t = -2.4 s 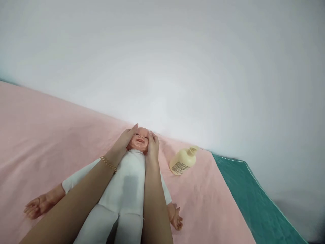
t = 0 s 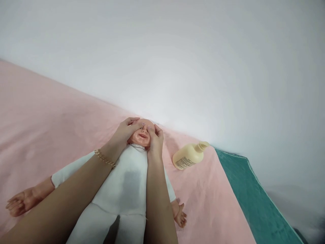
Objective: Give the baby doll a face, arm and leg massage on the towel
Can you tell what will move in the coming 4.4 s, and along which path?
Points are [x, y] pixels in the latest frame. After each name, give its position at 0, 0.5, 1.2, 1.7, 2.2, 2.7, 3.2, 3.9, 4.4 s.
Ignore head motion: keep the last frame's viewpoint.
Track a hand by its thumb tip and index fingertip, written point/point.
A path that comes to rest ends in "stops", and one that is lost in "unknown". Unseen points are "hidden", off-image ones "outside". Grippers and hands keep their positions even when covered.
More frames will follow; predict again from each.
left hand: [145, 122]/[140, 119] [139, 121]/[140, 119] [146, 124]/[140, 120] [140, 120]/[141, 119] [145, 123]/[140, 120] [141, 120]/[141, 120] [144, 119]/[140, 120] [137, 121]/[141, 119] [144, 123]/[140, 119]
right hand: [149, 125]/[154, 124] [154, 129]/[154, 124] [149, 125]/[154, 125] [155, 128]/[154, 124] [150, 125]/[154, 124] [154, 127]/[154, 124] [150, 124]/[154, 124] [155, 128]/[154, 123] [151, 125]/[154, 124]

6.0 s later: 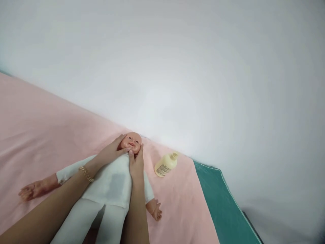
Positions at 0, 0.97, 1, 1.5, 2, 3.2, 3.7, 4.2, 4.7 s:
left hand: [130, 146]/[127, 134] [126, 141]/[123, 133] [126, 141]/[123, 133] [129, 145]/[127, 134] [123, 138]/[124, 134] [127, 141]/[125, 133] [129, 145]/[127, 134] [124, 139]/[123, 133] [129, 144]/[126, 133]
right hand: [131, 149]/[143, 143] [135, 146]/[143, 141] [134, 146]/[143, 141] [134, 147]/[142, 141] [138, 145]/[142, 142] [134, 145]/[142, 141] [132, 147]/[142, 142] [139, 144]/[142, 142] [131, 146]/[142, 142]

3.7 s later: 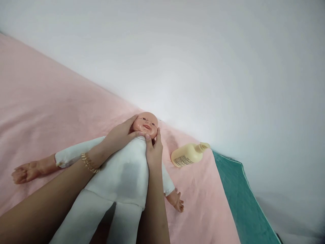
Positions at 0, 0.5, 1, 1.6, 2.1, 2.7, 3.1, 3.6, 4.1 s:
left hand: [143, 130]/[140, 115] [138, 122]/[136, 114] [144, 129]/[139, 115] [139, 123]/[136, 114] [144, 128]/[139, 114] [141, 127]/[136, 113] [138, 121]/[136, 114] [144, 128]/[138, 113] [137, 121]/[136, 114]
right hand: [148, 132]/[159, 126] [157, 130]/[159, 126] [146, 131]/[159, 126] [157, 131]/[159, 126] [147, 131]/[159, 126] [154, 131]/[159, 126] [152, 130]/[159, 126] [148, 131]/[159, 126] [156, 131]/[159, 127]

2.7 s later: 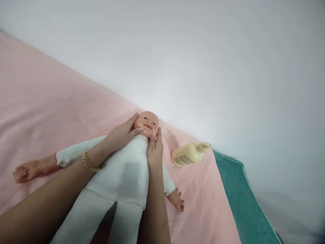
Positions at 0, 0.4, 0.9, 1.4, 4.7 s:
left hand: [141, 126]/[137, 112] [139, 121]/[136, 113] [145, 128]/[138, 113] [138, 121]/[136, 113] [152, 192]/[159, 143]
right hand: [155, 130]/[160, 126] [153, 129]/[160, 126] [148, 131]/[159, 126] [156, 130]/[159, 126] [157, 143]/[145, 125]

